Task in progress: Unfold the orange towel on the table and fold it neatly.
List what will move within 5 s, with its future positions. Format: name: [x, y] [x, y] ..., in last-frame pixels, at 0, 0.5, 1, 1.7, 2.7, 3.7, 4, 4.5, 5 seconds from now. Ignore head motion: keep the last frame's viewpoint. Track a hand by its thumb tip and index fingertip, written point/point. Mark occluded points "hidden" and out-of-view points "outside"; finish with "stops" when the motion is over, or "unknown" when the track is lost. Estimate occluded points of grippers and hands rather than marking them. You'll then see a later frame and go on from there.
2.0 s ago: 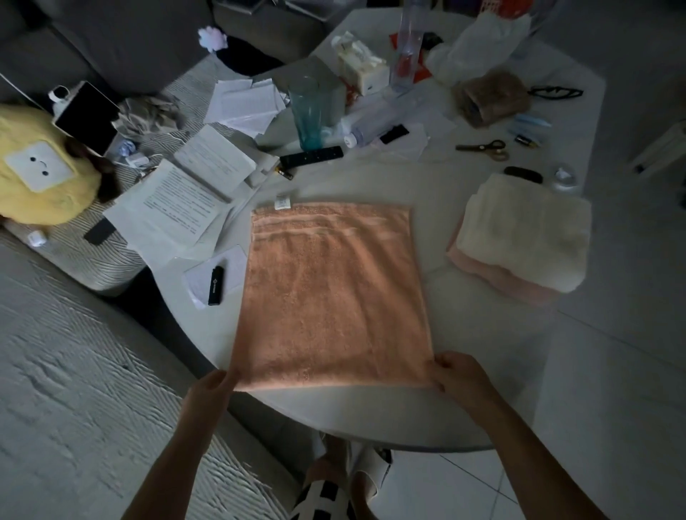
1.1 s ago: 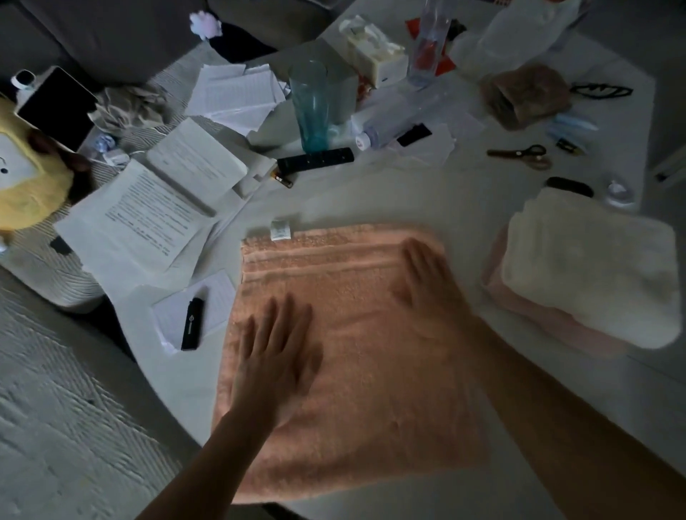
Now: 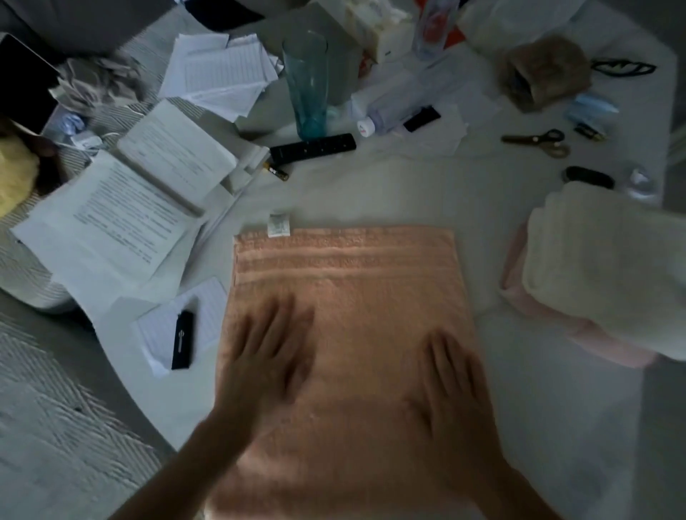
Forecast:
orange towel: [352, 365] [352, 365] [353, 369] [354, 349] [353, 305] [352, 300] [349, 306] [353, 287] [390, 312]
left hand: [307, 358]/[304, 314] outside/[319, 469] outside/[299, 486] [211, 361]/[218, 365] [247, 233]/[253, 224] [326, 283]/[320, 244] [289, 304]/[269, 254] [283, 393]/[290, 348] [331, 440]/[338, 381]
right hand: [409, 400]/[426, 348] [453, 502]/[451, 437] [496, 507]/[486, 491] [502, 346]/[494, 338] [462, 247]/[456, 235] [363, 281]/[378, 246] [434, 289]/[454, 254] [448, 249]/[440, 216] [406, 434]/[409, 391]

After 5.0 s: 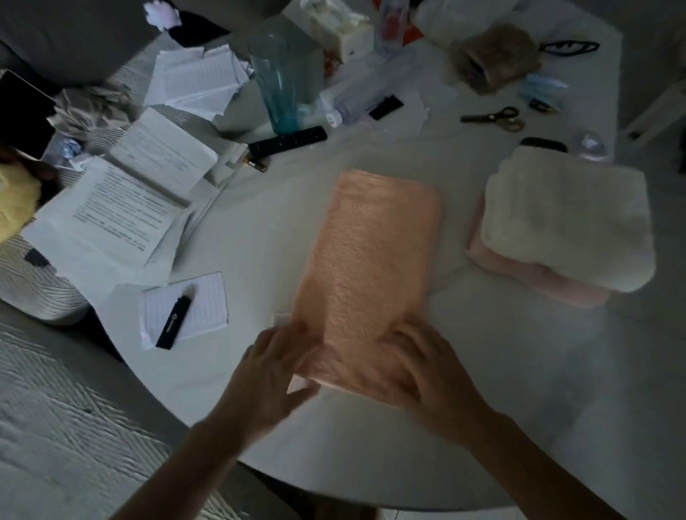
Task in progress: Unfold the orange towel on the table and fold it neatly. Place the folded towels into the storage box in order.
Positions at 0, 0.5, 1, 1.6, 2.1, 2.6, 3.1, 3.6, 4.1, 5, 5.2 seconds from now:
orange towel: [368, 281] [358, 346] [361, 318] [358, 293] [353, 300] [358, 298] [447, 250] [557, 202] [679, 247] outside outside
white folded towel: [570, 218] [570, 218] [570, 218] [570, 218] [570, 218] [570, 218] [570, 218] [544, 272] outside outside outside
left hand: [316, 392]/[319, 339] [312, 471]/[325, 442] [295, 293]/[289, 281] [308, 239]/[306, 240] [335, 284]/[332, 249] [318, 299]/[293, 284] [372, 217]/[374, 249] [514, 184]/[488, 218] [675, 252]/[630, 274] outside outside
right hand: [384, 381]/[385, 344] [439, 470]/[402, 422] [428, 297]/[434, 312] [401, 246]/[409, 250] [365, 286]/[377, 251] [421, 283]/[416, 289] [505, 226]/[493, 236] [624, 192]/[607, 223] outside/[676, 241] outside outside

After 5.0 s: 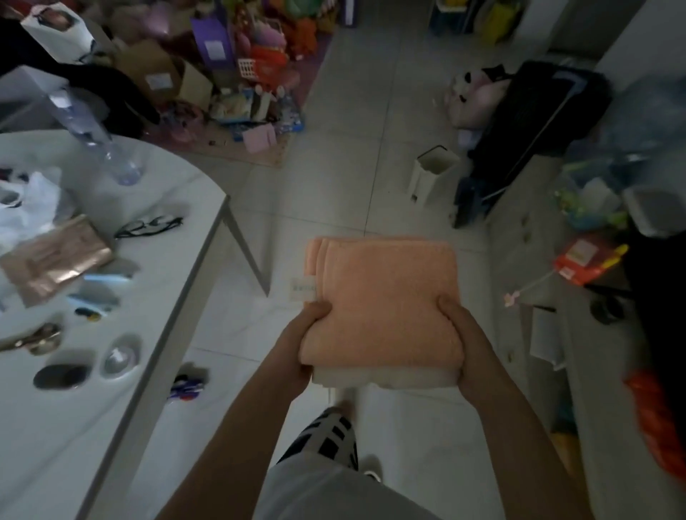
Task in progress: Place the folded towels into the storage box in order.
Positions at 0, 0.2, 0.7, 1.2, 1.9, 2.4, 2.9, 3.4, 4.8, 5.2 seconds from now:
orange towel: [383, 302] [389, 216] [337, 83] [231, 7] outside outside outside outside outside [5, 109]
white folded towel: [384, 377] [391, 280] [347, 131] [259, 47] [103, 13] [10, 26] outside outside outside outside
left hand: [334, 308]/[335, 303] [348, 218]/[348, 222] [310, 74]/[308, 99] [207, 7]/[218, 23] outside outside outside outside outside outside
right hand: [439, 299]/[427, 299] [435, 203]/[426, 220] [368, 62]/[367, 85] outside/[251, 11] outside outside outside outside outside [26, 106]/[22, 104]

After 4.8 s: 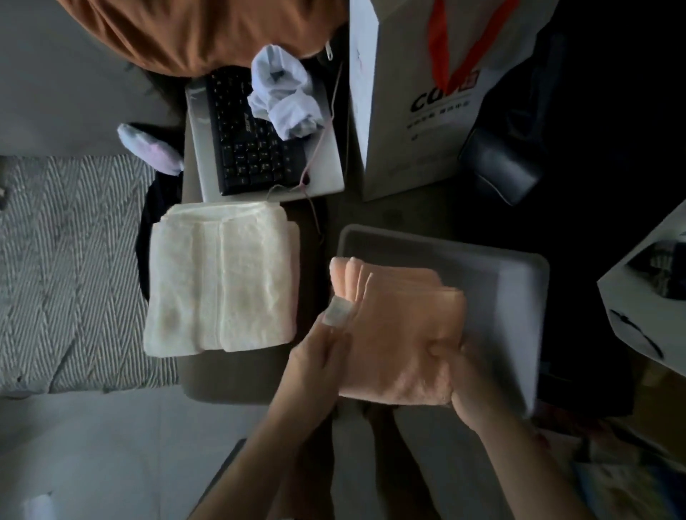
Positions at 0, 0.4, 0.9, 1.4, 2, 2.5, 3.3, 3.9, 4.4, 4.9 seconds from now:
orange towel: [394, 335] [392, 326] [391, 327] [393, 331] [398, 330] [394, 331] [394, 331] [394, 331] [389, 324] [388, 320]
white folded towel: [220, 279] [220, 279] [220, 279] [220, 279] [220, 279] [220, 279] [258, 336] [467, 329] stops
left hand: [344, 335]/[354, 349] [382, 320]/[388, 293] [371, 291]/[379, 286] [382, 297]/[383, 287] [388, 322]/[396, 311] [271, 296]/[275, 271] [196, 344]/[210, 338] [426, 358]/[415, 332] [410, 368]/[412, 324] [402, 353]/[413, 329]
right hand: [426, 347]/[433, 330] [425, 329]/[429, 318] [425, 309]/[423, 298] [429, 299]/[426, 293] [426, 333]/[434, 309] [356, 317]/[349, 319] [310, 342]/[305, 332] [490, 376]/[500, 345] [432, 335]/[448, 320] [413, 345]/[440, 321]

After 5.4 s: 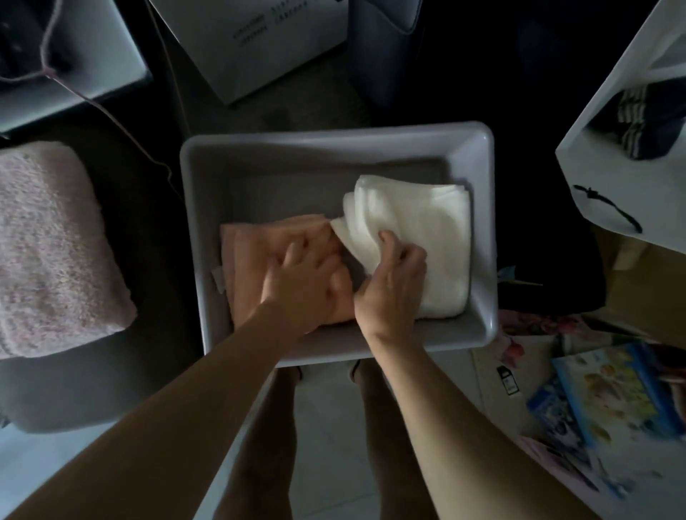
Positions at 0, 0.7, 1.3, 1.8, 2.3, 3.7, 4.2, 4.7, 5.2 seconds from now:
pink folded towel: [51, 249] [51, 249] [51, 249] [51, 249] [51, 249] [315, 277] [300, 283] [290, 282] [293, 279]
left hand: [336, 285]/[339, 254] [316, 293]/[292, 241] [318, 310]/[311, 249] [308, 302]/[293, 244] outside [254, 320]/[237, 265] [242, 314]/[216, 250] [335, 316]/[290, 248] [305, 315]/[258, 254]
right hand: [356, 265]/[384, 238] [318, 307]/[360, 256] [303, 315]/[314, 252] [317, 302]/[325, 245] [54, 267]/[95, 239] [356, 281]/[358, 294] [351, 274]/[346, 295] [353, 298]/[363, 288] [338, 302]/[362, 250]

